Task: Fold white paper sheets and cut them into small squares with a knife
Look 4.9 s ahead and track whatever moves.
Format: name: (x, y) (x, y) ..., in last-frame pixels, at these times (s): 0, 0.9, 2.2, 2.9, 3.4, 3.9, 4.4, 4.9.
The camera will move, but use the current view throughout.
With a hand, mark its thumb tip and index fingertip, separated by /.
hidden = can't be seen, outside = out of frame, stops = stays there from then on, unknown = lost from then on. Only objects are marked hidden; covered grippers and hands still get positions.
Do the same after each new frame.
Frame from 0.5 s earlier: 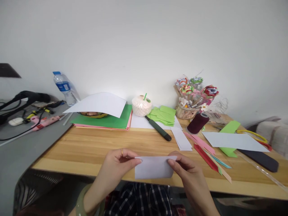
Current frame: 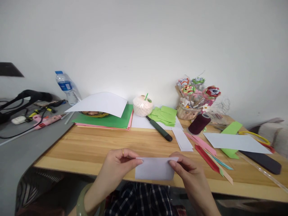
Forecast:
white paper sheet: (155, 168) (147, 154) (144, 155) (146, 155) (147, 154) (140, 153) (142, 143) (141, 143)
dark green utility knife: (160, 130) (160, 130) (160, 130) (160, 130) (160, 130) (157, 126) (164, 126) (180, 151)
left hand: (142, 160)/(140, 160) (136, 166)/(137, 167) (147, 175)/(153, 165) (148, 176)/(153, 166) (151, 184)/(153, 166) (139, 158)/(136, 150) (149, 154)/(144, 139) (145, 156)/(143, 145)
right hand: (169, 160)/(169, 167) (163, 168)/(155, 163) (141, 152)/(135, 141) (139, 146)/(135, 134) (156, 155)/(150, 142) (160, 129)/(164, 123) (167, 132)/(169, 129) (183, 158)/(180, 146)

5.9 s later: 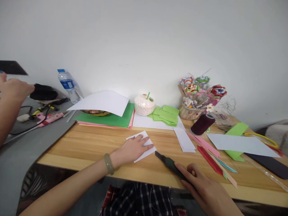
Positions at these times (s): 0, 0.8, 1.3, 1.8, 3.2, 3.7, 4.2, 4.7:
white paper sheet: (142, 146) (143, 147) (143, 147) (143, 147) (144, 147) (141, 150) (140, 164) (141, 155)
dark green utility knife: (174, 167) (171, 166) (170, 162) (167, 156) (163, 132) (169, 134) stops
left hand: (144, 149)/(153, 146) (146, 150)/(153, 146) (146, 150)/(153, 146) (147, 151)/(149, 140) (147, 154)/(150, 140) (138, 160)/(142, 154) (135, 180)/(140, 172) (138, 161)/(134, 160)
right hand: (187, 181)/(176, 165) (185, 179)/(174, 163) (181, 174)/(173, 159) (175, 165)/(168, 152) (167, 138)/(164, 129) (160, 144)/(156, 138) (152, 183)/(145, 167) (152, 161)/(151, 160)

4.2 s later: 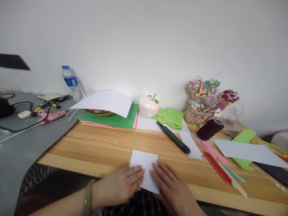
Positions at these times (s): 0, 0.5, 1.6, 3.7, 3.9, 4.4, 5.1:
white paper sheet: (144, 170) (147, 160) (154, 169) hidden hidden hidden (152, 167)
left hand: (141, 187)/(145, 178) (144, 167)/(140, 166) (146, 174)/(150, 175) unknown
right hand: (157, 190)/(150, 172) (159, 168)/(157, 166) (169, 179)/(166, 174) unknown

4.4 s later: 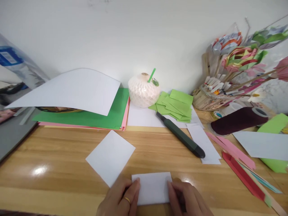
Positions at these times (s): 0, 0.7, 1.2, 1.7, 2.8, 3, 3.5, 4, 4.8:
white paper sheet: hidden (151, 187) (152, 188) (153, 183) (145, 165) (145, 166) (144, 165) (144, 164) (143, 160)
dark green utility knife: (181, 136) (181, 136) (181, 136) (181, 136) (175, 130) (179, 139) outside outside outside

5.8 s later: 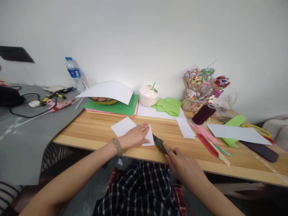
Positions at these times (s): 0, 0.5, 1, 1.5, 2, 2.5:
white paper sheet: (148, 135) (148, 136) (148, 136) (156, 130) (178, 122) (182, 122)
white paper sheet: (124, 127) (124, 127) (124, 127) (124, 127) (124, 127) (134, 133)
dark green utility knife: (162, 146) (160, 138) (174, 133) (204, 142) (200, 141) (166, 120)
left hand: (149, 142)/(150, 128) (150, 142)/(150, 127) (148, 131)/(150, 126) (156, 127)/(152, 125) (171, 113)/(170, 110) (134, 159)/(137, 141)
right hand: (168, 156)/(164, 144) (164, 145)/(161, 135) (176, 138)/(173, 129) (204, 144)/(208, 133) (201, 143)/(205, 132) (167, 123)/(166, 116)

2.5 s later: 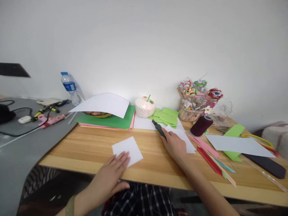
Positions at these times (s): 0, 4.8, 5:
white paper sheet: (127, 152) (147, 156) (145, 156)
left hand: (128, 182)/(132, 159) (134, 156)/(139, 155) (135, 156)/(141, 155)

